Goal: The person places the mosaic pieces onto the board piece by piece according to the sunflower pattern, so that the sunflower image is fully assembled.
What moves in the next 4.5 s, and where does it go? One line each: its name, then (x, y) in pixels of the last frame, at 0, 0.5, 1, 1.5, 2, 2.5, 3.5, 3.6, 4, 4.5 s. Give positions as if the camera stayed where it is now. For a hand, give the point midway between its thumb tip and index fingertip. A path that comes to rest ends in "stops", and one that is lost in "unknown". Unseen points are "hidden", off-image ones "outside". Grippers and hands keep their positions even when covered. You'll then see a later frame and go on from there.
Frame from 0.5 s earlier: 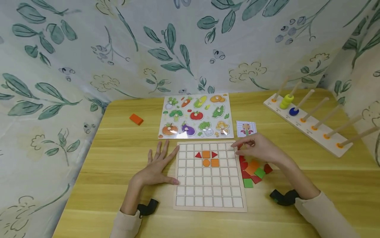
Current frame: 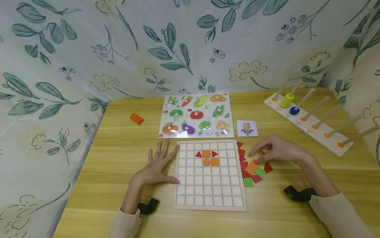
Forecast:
orange square tile: (254, 164) (251, 157) (251, 156) (249, 155) (247, 151) (208, 161) (199, 161) stops
right hand: (257, 160) (256, 156) (257, 156) (255, 156) (252, 152) (213, 162) (202, 164) (201, 164) (201, 162) (224, 155)

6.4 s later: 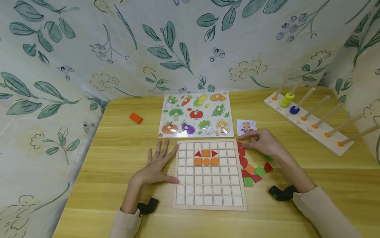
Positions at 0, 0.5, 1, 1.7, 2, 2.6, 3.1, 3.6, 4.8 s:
red triangle tile: (240, 144) (240, 146) (243, 144) (231, 152) (219, 167) (217, 169) stops
right hand: (244, 142) (242, 146) (246, 145) (234, 154) (221, 170) (218, 172) (216, 171) (215, 171) (254, 166)

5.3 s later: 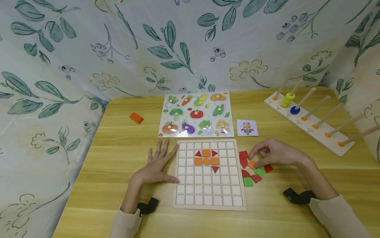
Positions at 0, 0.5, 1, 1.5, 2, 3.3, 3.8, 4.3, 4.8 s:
orange square tile: (252, 165) (254, 161) (253, 156) (252, 155) (241, 155) (208, 170) stops
right hand: (256, 163) (259, 160) (259, 157) (257, 156) (245, 156) (210, 172) (208, 172) (230, 154) (245, 152)

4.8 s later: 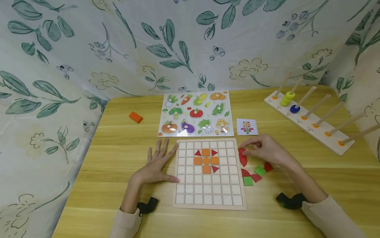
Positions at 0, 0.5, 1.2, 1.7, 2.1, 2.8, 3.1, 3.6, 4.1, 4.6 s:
red triangle tile: hidden (246, 156) (246, 156) (246, 156) (246, 155) (245, 154) (246, 153) (246, 153) (241, 151) (217, 160)
red quarter-circle tile: (242, 151) (246, 151) (251, 152) stops
right hand: (245, 151) (247, 153) (250, 156) (249, 155) (250, 156) (248, 155) (248, 155) (248, 154) (243, 153) (220, 162)

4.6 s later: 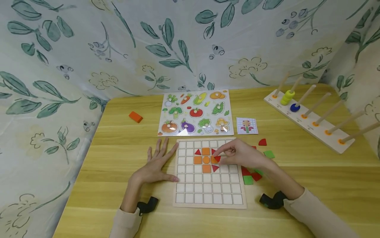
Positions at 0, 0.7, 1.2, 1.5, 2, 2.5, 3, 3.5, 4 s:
red triangle tile: (217, 159) (199, 168) stops
green square tile: (259, 172) (259, 172) (259, 172) (259, 172) (259, 172) (259, 172) (259, 172) (259, 172) (257, 163)
right hand: (219, 161) (200, 173) (200, 172) (201, 172) (201, 171) (205, 166) (243, 152) (261, 162) (262, 163)

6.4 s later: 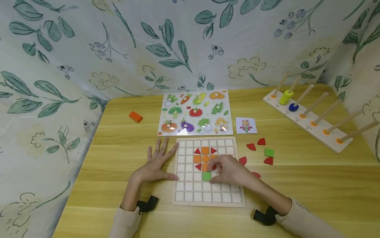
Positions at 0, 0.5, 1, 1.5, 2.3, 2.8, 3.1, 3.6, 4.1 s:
right hand: (212, 178) (209, 180) (208, 180) (219, 170) (256, 147) (257, 149) (255, 148) (254, 152) (253, 152)

